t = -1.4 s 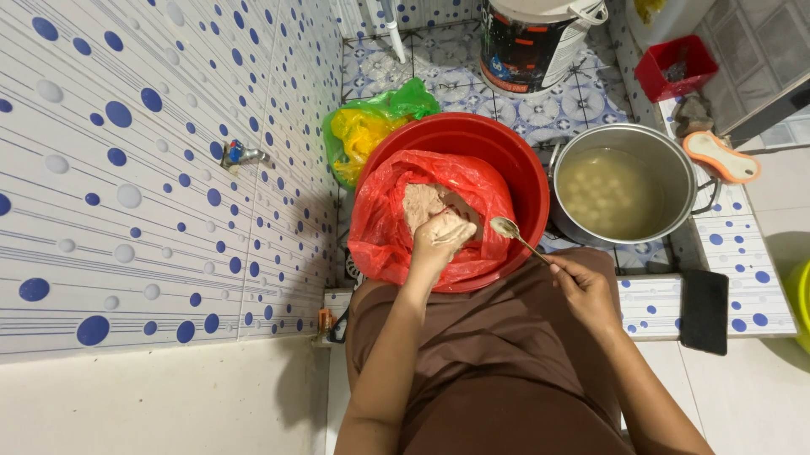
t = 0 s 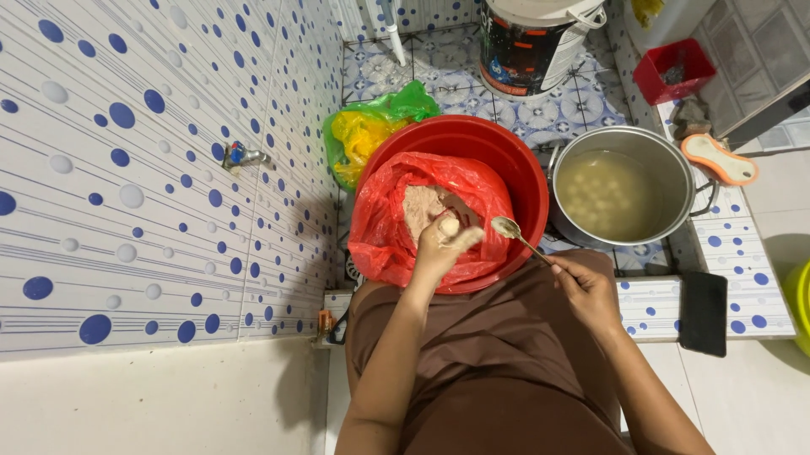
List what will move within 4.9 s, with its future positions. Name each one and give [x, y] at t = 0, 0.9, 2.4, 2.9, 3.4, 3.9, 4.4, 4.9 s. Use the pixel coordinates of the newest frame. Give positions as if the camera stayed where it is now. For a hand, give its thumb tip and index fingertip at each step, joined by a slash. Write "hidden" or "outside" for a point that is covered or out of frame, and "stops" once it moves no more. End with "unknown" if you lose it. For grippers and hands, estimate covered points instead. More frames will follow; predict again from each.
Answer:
long-handled metal spoon: [528, 245] [490, 230] [496, 230] [488, 238] [503, 247] [636, 194] [650, 199] [656, 195]
pale ball of meat paste: [449, 226] [455, 228] [460, 234] [455, 228] [478, 227] [627, 176] [642, 185] hidden
left hand: [474, 229]/[462, 233] [486, 239]/[472, 232] [490, 243]/[477, 232] [480, 241]/[470, 231] [466, 237]/[463, 234] stops
right hand: [556, 267]/[548, 255] [526, 260]/[509, 247] [529, 258]/[516, 247] [517, 264]/[502, 253] [528, 259]/[520, 255] [647, 206]/[643, 203] [652, 215]/[652, 210] [662, 217]/[653, 212]

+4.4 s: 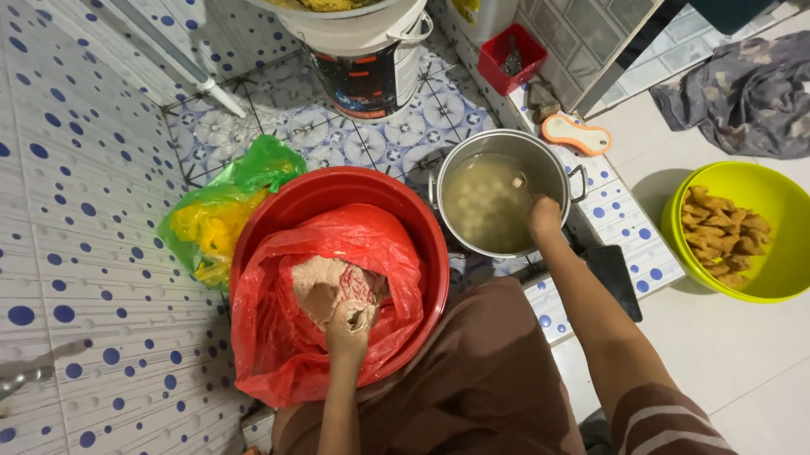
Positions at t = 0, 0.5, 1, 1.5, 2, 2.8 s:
long-handled metal spoon: [529, 193] [533, 187] [454, 257] [409, 330] [389, 337] [381, 342]
left hand: [372, 308]/[360, 309] [370, 312]/[360, 305] [378, 304]/[383, 303] [382, 310]/[375, 307] [364, 310]/[352, 313] [352, 324]/[339, 313]
right hand: [536, 209]/[534, 203] [545, 208]/[536, 204] [478, 284]/[466, 281] [434, 351]/[421, 338] [575, 296]/[595, 278] [544, 327]/[548, 310]

